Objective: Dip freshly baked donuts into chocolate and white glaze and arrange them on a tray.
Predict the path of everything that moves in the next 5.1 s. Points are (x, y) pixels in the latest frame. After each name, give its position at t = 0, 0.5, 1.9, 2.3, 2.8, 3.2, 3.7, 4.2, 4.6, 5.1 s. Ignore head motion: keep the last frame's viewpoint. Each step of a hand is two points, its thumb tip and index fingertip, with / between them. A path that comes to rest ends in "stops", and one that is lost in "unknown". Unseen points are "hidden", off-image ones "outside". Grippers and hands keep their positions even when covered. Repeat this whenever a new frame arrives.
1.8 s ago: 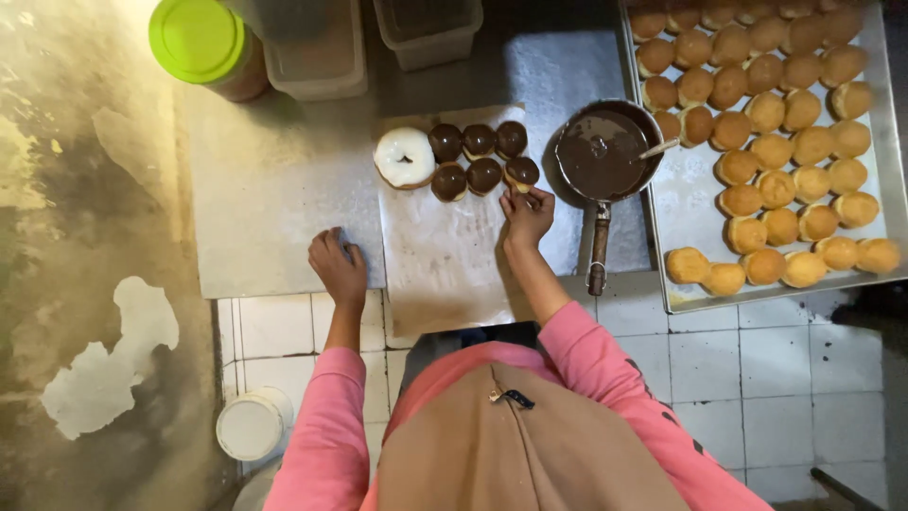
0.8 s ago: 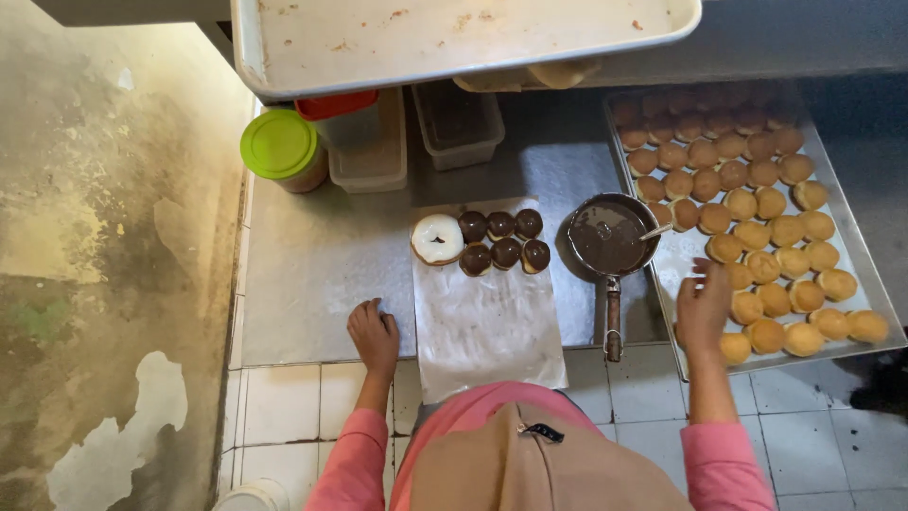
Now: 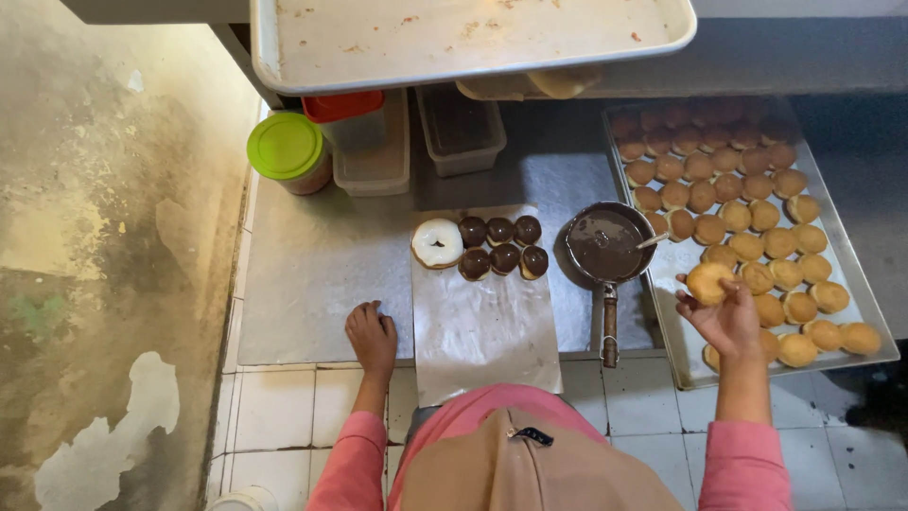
small round donut: (709, 282) (654, 224) (603, 235) (619, 223) (615, 237) (641, 227) (629, 222) (439, 299) (438, 290) (434, 288)
left hand: (383, 319)/(378, 303) (384, 318)/(382, 303) (382, 318)/(382, 306) (383, 321)/(381, 307) (382, 321)/(381, 308) (382, 322)/(381, 309) (385, 321)/(384, 309) (384, 320)/(383, 310) (383, 318)/(384, 308) (395, 325)/(395, 310)
right hand: (723, 283)/(701, 270) (681, 226)/(653, 209) (592, 249)/(619, 229) (609, 228)/(633, 223) (606, 237)/(627, 233) (661, 227)/(657, 232) (636, 236)/(630, 236) (450, 310)/(454, 307) (445, 305)/(446, 304) (449, 308)/(458, 299)

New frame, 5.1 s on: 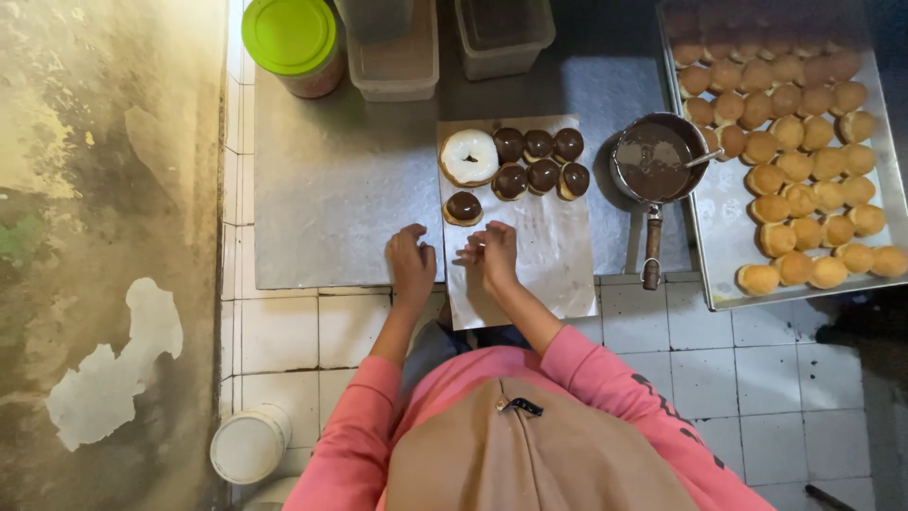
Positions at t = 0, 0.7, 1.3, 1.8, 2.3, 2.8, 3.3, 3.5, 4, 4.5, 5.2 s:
small round donut: (758, 278) (758, 278) (758, 278) (758, 278) (758, 278) (758, 278) (758, 278) (758, 278) (758, 278) (758, 278) (780, 262)
left hand: (427, 246)/(429, 230) (457, 232)/(441, 201) (468, 233)/(436, 195) (471, 233)/(438, 199) (472, 233)/(442, 203) (452, 145)/(432, 114) (449, 107)/(438, 97) (445, 107)/(434, 98) (446, 114)/(435, 106) (451, 100)/(452, 87) (440, 183)/(432, 162)
right hand: (479, 230)/(487, 221) (474, 240)/(470, 222) (523, 246)/(516, 235) (605, 239)/(600, 225) (582, 205)/(580, 192) (583, 210)/(582, 200) (578, 219)/(584, 203) (577, 218)/(585, 200) (575, 217)/(585, 198) (590, 219)/(598, 200) (758, 264)/(782, 269)

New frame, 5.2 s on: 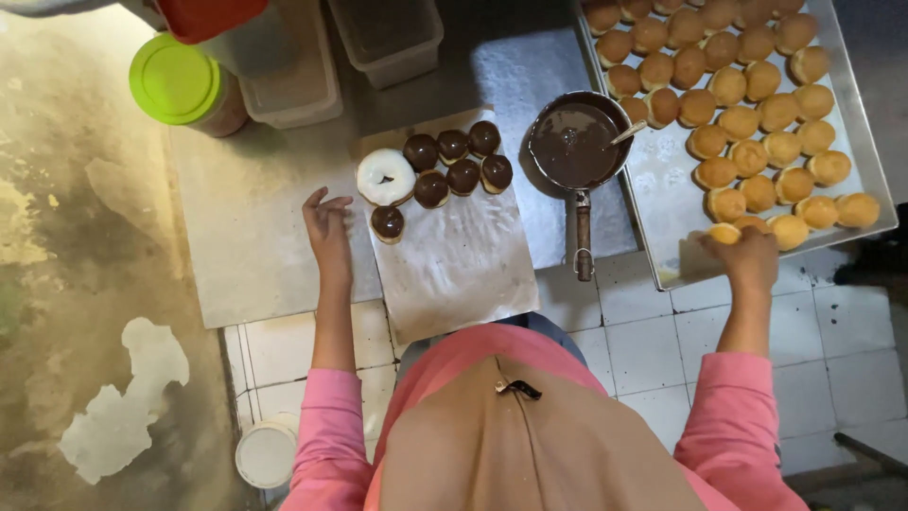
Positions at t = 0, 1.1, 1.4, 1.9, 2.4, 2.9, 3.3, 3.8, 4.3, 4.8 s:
small round donut: (724, 234) (569, 140) (595, 112) (610, 132) (526, 183) (430, 225) stops
left hand: (338, 212)/(328, 191) (357, 273)/(348, 255) (356, 274)/(349, 257) (361, 272)/(337, 253) (415, 245)/(360, 212) (404, 245)/(350, 209) (406, 246)/(353, 211) (405, 248)/(356, 215) (399, 266)/(347, 232) (351, 266)/(311, 248)
right hand: (700, 240)/(729, 240) (563, 152)/(586, 127) (589, 124)/(611, 106) (630, 136)/(633, 140) (539, 201)/(543, 196) (440, 242)/(443, 235) (439, 254)/(444, 240) (447, 263)/(446, 244) (732, 214)/(746, 210) (695, 206)/(728, 193)

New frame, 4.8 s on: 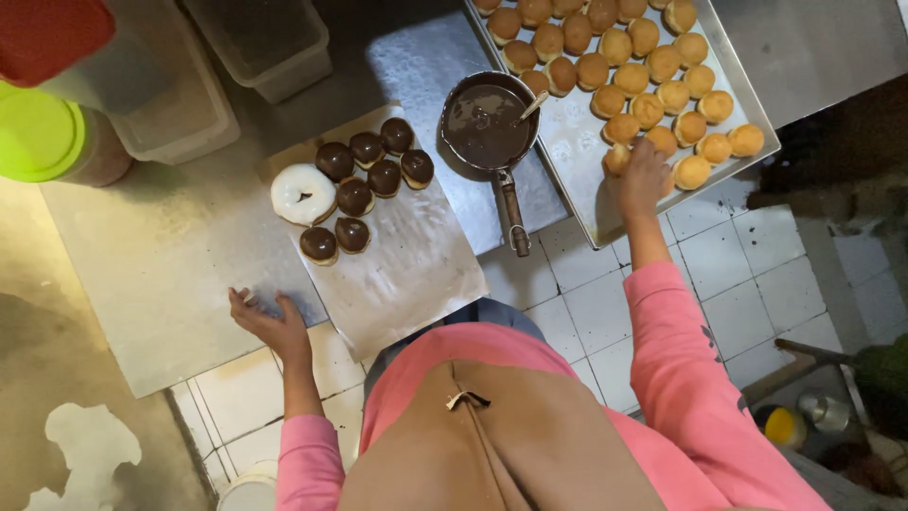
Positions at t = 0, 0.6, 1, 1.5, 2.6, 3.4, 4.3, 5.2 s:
small round donut: (617, 160) (603, 144) (486, 111) (510, 80) (434, 185) (380, 223) stops
small round donut: (654, 182) (654, 182) (654, 182) (654, 182) (654, 182) (654, 182) (653, 179) (493, 123)
left hand: (280, 294)/(228, 285) (285, 290)/(253, 282) (284, 290)/(257, 281) (287, 291)/(259, 281) (288, 291)/(265, 281) (288, 292)/(265, 281) (287, 293)/(257, 283) (390, 242)/(367, 207)
right hand: (605, 163)/(631, 144) (595, 150)/(622, 133) (488, 128)/(493, 98) (510, 89)/(530, 76) (452, 205)/(452, 186) (399, 247)/(398, 229) (638, 186)/(674, 171) (526, 113)/(500, 108)

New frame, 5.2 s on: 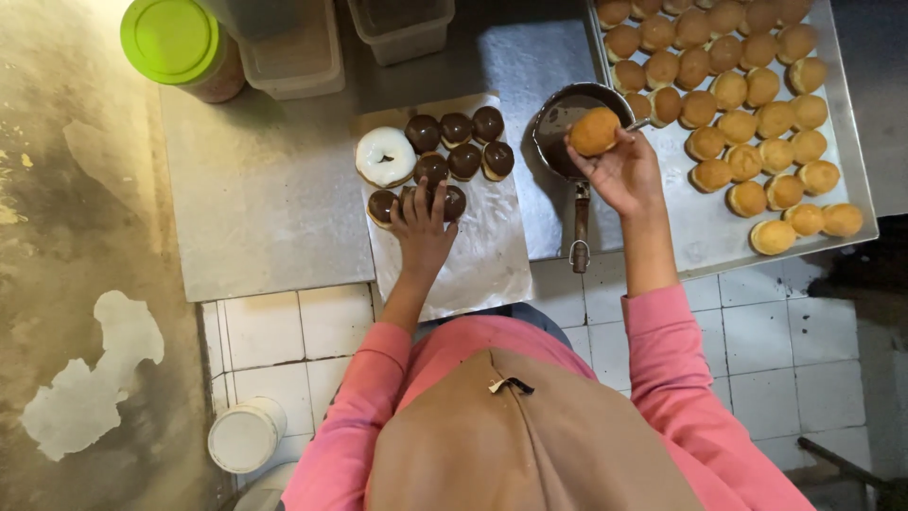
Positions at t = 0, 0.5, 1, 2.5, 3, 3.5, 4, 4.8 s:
small round donut: (593, 131) (573, 120) (610, 92) (484, 194) stops
small round donut: (711, 175) (711, 175) (711, 175) (711, 175) (711, 175) (696, 183) (683, 190) (617, 116)
left hand: (451, 221)/(443, 181) (426, 257)/(402, 230) (410, 261)/(378, 237) (373, 221)/(340, 203) (371, 219)/(341, 203) (359, 229)/(333, 212) (344, 236)/(322, 219) (350, 234)/(329, 216)
right hand: (627, 129)/(601, 119) (558, 135)/(586, 107) (596, 106)/(629, 87) (500, 210)/(501, 202) (509, 215)/(503, 203) (705, 161)/(718, 153) (673, 192)/(700, 185) (616, 121)/(643, 99)

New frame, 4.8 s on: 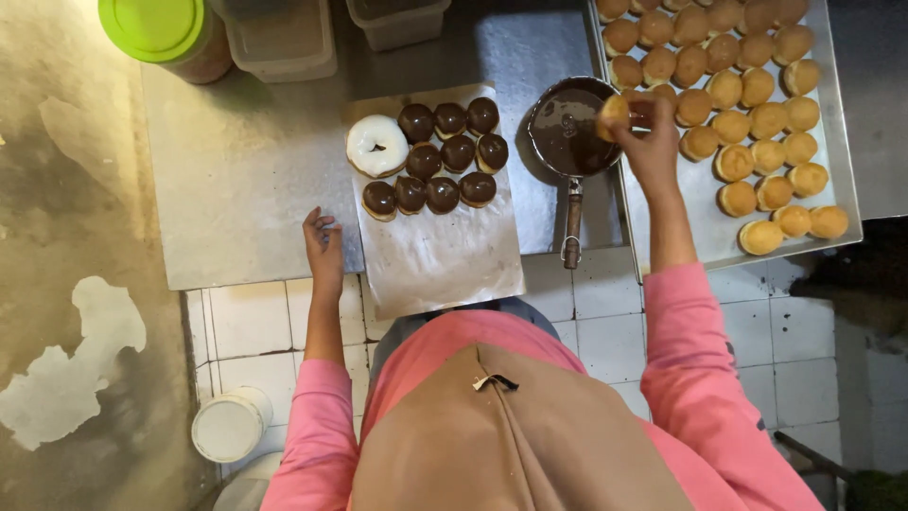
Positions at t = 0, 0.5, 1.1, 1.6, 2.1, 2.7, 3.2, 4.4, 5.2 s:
small round donut: (611, 116) (585, 102) (613, 118) (419, 235) (394, 237) (386, 235) stops
small round donut: (698, 142) (698, 142) (698, 142) (698, 142) (698, 142) (698, 142) (683, 143) (569, 121) (601, 123)
left hand: (339, 227)/(317, 209) (341, 229)/(327, 209) (343, 229)/(331, 212) (345, 245)/(320, 233) (355, 258)/(353, 248) (339, 263)/(331, 257) (348, 286)/(332, 280) (333, 278)/(324, 271) (338, 270)/(329, 262)
right hand: (610, 121)/(637, 99) (583, 109)/(601, 93) (620, 133)/(622, 126) (438, 248)/(440, 240) (403, 267)/(401, 259) (666, 143)/(677, 134) (683, 138)/(710, 149) (562, 131)/(579, 111) (607, 126)/(613, 129)

